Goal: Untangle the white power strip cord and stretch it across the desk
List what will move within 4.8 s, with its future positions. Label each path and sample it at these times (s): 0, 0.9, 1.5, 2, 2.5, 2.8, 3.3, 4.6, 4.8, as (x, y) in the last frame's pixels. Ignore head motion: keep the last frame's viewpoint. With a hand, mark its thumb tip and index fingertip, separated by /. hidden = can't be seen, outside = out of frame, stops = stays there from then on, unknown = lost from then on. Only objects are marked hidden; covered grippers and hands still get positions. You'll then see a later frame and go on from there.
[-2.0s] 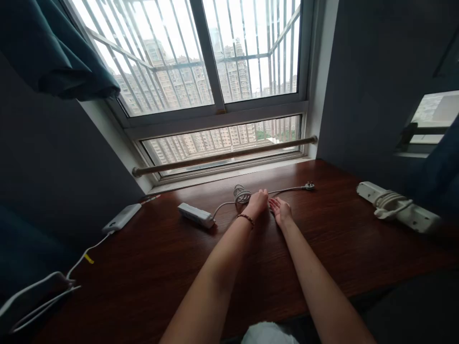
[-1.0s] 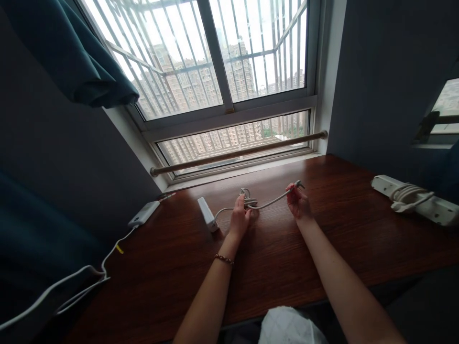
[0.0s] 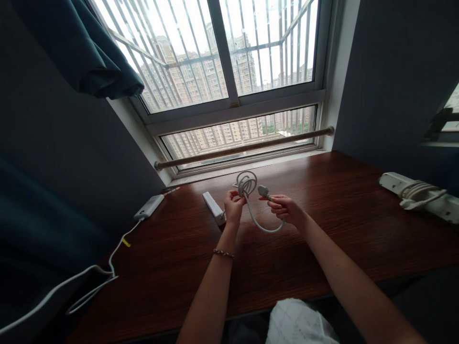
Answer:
left hand: (247, 195)/(240, 194) (244, 200)/(247, 200) (241, 199)/(242, 200) (235, 199)/(235, 199) (241, 197)/(234, 186) (244, 196)/(241, 190) (246, 195)/(244, 196) (254, 198)/(255, 196) (253, 196)/(255, 196)
right hand: (273, 201)/(264, 200) (266, 215)/(259, 212) (258, 213)/(254, 212) (255, 210)/(260, 203) (257, 210)/(258, 215) (256, 210)/(259, 215) (260, 206)/(261, 211) stops

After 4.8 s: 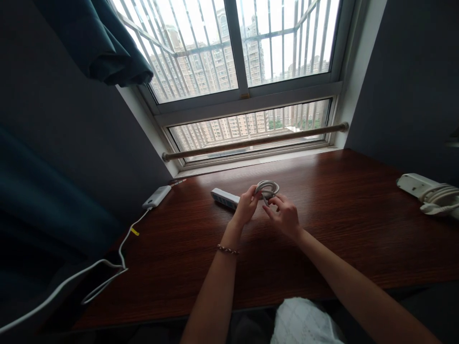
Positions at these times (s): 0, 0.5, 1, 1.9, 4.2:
white power strip with cord: (225, 199) (227, 199) (230, 200) (232, 199) (234, 204)
left hand: (262, 192)/(264, 191) (271, 197)/(272, 189) (271, 196)/(272, 190) (267, 195)/(269, 193) unknown
right hand: (267, 204)/(267, 205) (276, 196)/(283, 194) (276, 195)/(283, 192) (281, 191)/(277, 204) (291, 187)/(283, 189)

